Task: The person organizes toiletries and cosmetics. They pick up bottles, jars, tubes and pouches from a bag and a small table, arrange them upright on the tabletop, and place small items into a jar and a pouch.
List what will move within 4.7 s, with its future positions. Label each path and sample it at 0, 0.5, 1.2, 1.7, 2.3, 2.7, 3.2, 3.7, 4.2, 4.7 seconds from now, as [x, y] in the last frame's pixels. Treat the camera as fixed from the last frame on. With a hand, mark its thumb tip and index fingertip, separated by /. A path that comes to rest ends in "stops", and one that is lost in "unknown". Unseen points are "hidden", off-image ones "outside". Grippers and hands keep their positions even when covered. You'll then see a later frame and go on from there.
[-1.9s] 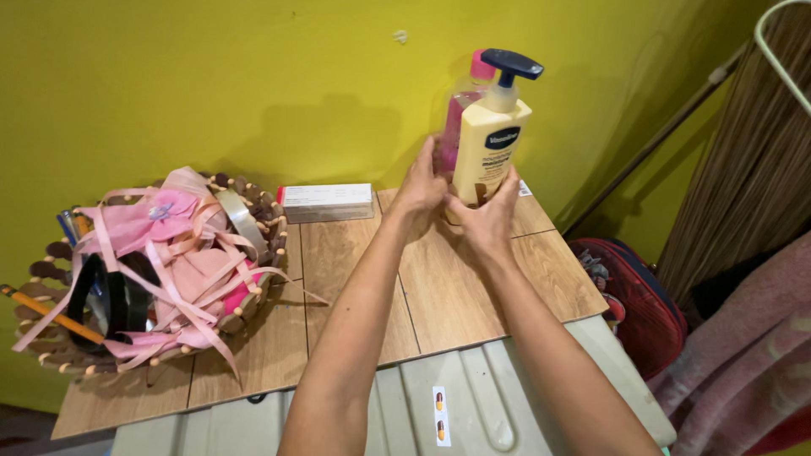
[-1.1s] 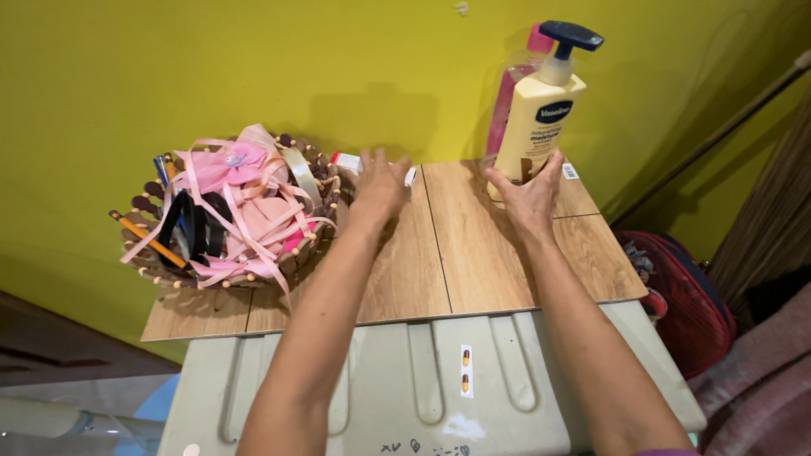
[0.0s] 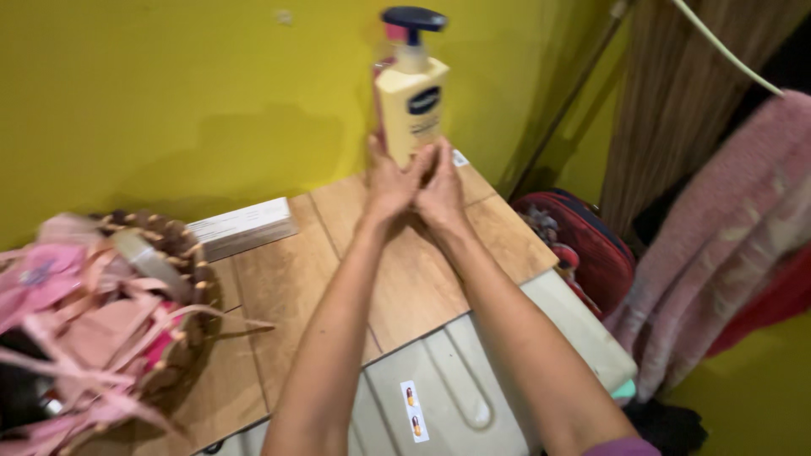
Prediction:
left hand: [431, 148]/[380, 131] [475, 140]/[413, 131] outside outside outside outside outside outside outside outside
right hand: [394, 178]/[426, 139] [475, 176]/[512, 137] outside outside outside outside outside outside outside outside

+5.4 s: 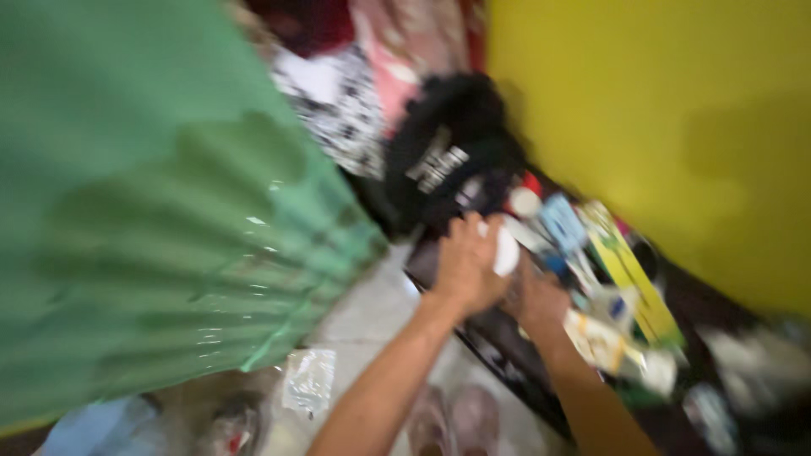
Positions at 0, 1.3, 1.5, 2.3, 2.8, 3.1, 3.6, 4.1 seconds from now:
white Nivea lotion tube: [615, 351] hidden hidden hidden hidden hidden outside hidden
orange-labeled gummy jar with white lid: [499, 252] outside outside outside stops
left hand: [505, 268]/[500, 218] outside outside outside outside outside outside outside
right hand: [503, 304]/[526, 252] outside outside outside outside outside outside outside

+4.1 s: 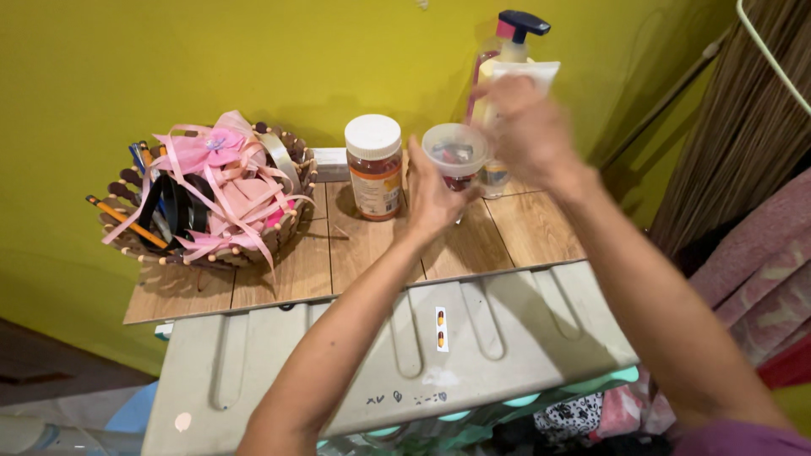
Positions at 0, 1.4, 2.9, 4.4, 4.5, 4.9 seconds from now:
clear plastic jar of medicine packets: [454, 171] [456, 237] [411, 226] [413, 226] [413, 225] [422, 230]
translucent round jar lid: [455, 146] [470, 204] [493, 246] [493, 246] [493, 246] [480, 185]
left hand: [482, 189]/[412, 132] [469, 259]/[471, 185] [425, 257]/[415, 179] [433, 259]/[401, 175] [433, 259]/[405, 177] [447, 257]/[407, 174]
right hand: [470, 131]/[480, 93] [492, 253]/[430, 204] [460, 333]/[436, 323] [470, 165]/[472, 162] [479, 208]/[475, 191] [476, 221]/[468, 155]

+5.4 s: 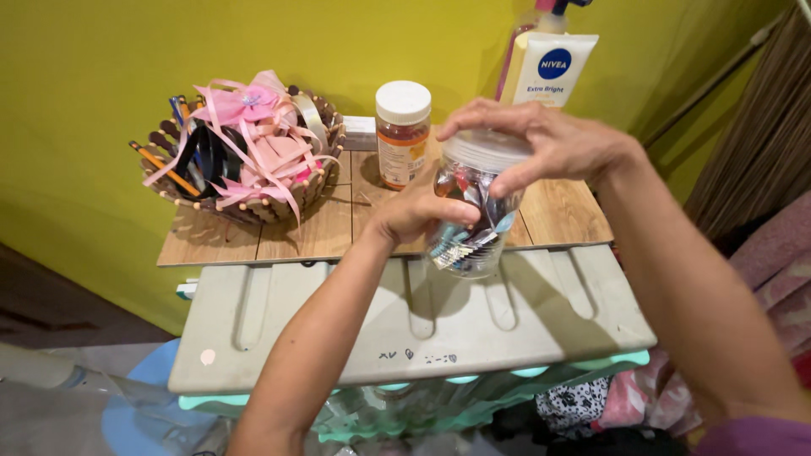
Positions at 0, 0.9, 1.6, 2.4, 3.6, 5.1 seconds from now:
orange-labeled gummy jar with white lid: [402, 137] [402, 137] [402, 137] [402, 137] [402, 137] [394, 110]
clear plastic jar of medicine packets: [474, 209] [496, 198] [494, 202] [489, 117] [470, 98] [438, 102]
translucent round jar lid: [489, 147] [500, 129] [517, 127] [539, 63] [531, 65] [437, 67]
left hand: [471, 216]/[489, 165] [516, 196]/[513, 172] [483, 189]/[515, 171] [441, 96]/[466, 111] [393, 65]/[431, 81] [424, 149]/[375, 95]
right hand: [493, 204]/[442, 141] [499, 146]/[465, 122] [514, 183]/[468, 123] [525, 70]/[505, 37] [524, 13]/[525, 58] [427, 93]/[441, 52]

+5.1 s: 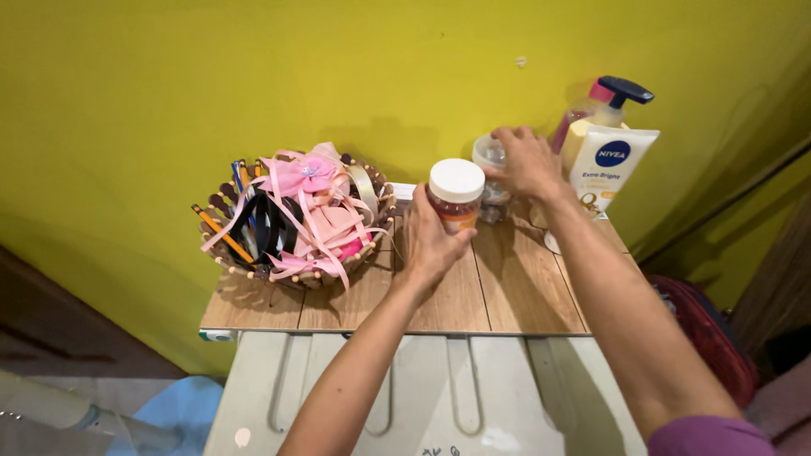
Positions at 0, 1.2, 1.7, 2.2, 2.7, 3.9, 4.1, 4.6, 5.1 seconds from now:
small white box with red end: [404, 196] [404, 196] [420, 199] [425, 210] [410, 202] stops
orange-labeled gummy jar with white lid: [454, 203] [452, 193] [459, 158] [477, 124] [511, 96] [521, 101] [524, 100] [527, 103] [496, 108]
clear plastic jar of medicine packets: [493, 187] [487, 201] [487, 201] [487, 201] [491, 176] [508, 166] [509, 165] [509, 170] [484, 174]
translucent round jar lid: [492, 152] hidden hidden hidden hidden [513, 163] [514, 162] [510, 164] [485, 165]
left hand: [477, 235]/[429, 178] [399, 175]/[398, 144] [412, 193]/[420, 177] [417, 205]/[425, 198] [510, 203]/[476, 148] [499, 164]/[476, 135] [500, 163]/[479, 133] [497, 164]/[479, 135] [478, 177]/[455, 135]
right hand: [479, 174]/[494, 135] [461, 206]/[449, 147] [464, 181]/[457, 106] [484, 146]/[487, 68] [504, 94]/[523, 33] [493, 149]/[542, 131] [498, 156]/[543, 138] [498, 167]/[546, 145] [475, 175]/[518, 145]

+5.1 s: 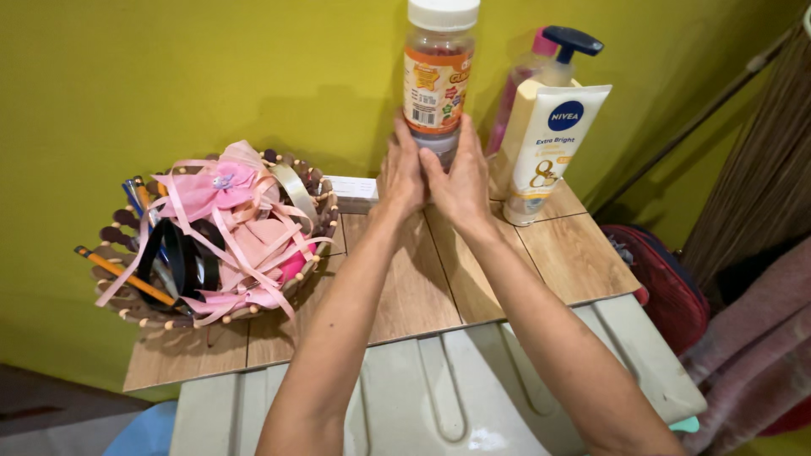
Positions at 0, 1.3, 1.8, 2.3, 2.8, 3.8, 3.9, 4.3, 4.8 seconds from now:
small white box with red end: [351, 194] [453, 246] [459, 236] [431, 213] [436, 209] [439, 178] [433, 178] [437, 177] [419, 143]
orange-labeled gummy jar with white lid: [437, 70] [433, 71] [376, 76] [350, 82] stops
clear plastic jar of medicine packets: [435, 152] [430, 160] [385, 162] [363, 168] [361, 178] stops
translucent round jar lid: [435, 138] [428, 140] [382, 145] [359, 147] stops
left hand: [428, 152]/[395, 106] [459, 173]/[391, 126] [409, 171]/[350, 139] [380, 179]/[312, 149] [415, 239]/[382, 201] [437, 230]/[414, 180] [432, 230]/[414, 180] [435, 212]/[412, 174] [423, 212]/[402, 172]
right hand: [424, 152]/[468, 111] [474, 268]/[482, 242] [482, 261]/[491, 221] [464, 226]/[463, 196] [468, 222]/[451, 187] [451, 189]/[450, 169] [446, 186]/[446, 166] [454, 194]/[450, 166] [427, 173]/[442, 148]

